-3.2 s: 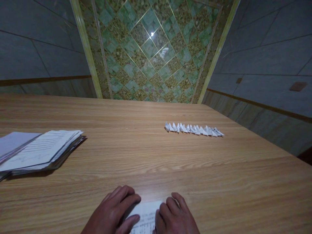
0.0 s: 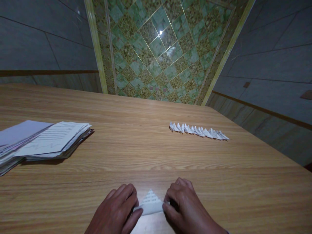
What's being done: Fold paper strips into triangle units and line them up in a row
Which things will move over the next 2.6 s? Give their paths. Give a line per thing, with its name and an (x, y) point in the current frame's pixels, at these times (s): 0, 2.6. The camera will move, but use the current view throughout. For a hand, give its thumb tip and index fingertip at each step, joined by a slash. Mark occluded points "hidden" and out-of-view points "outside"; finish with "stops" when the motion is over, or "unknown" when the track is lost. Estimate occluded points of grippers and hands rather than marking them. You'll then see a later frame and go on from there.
right hand: (168, 204)/(166, 209) (150, 198)/(150, 200)

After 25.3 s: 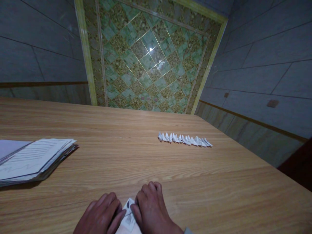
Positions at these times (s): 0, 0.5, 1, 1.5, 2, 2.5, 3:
right hand: (131, 207)/(135, 203) (131, 206)/(137, 201) (131, 206)/(137, 202) (135, 205)/(138, 203) (144, 197)/(140, 201) (135, 208)/(135, 211) (131, 218)/(135, 210)

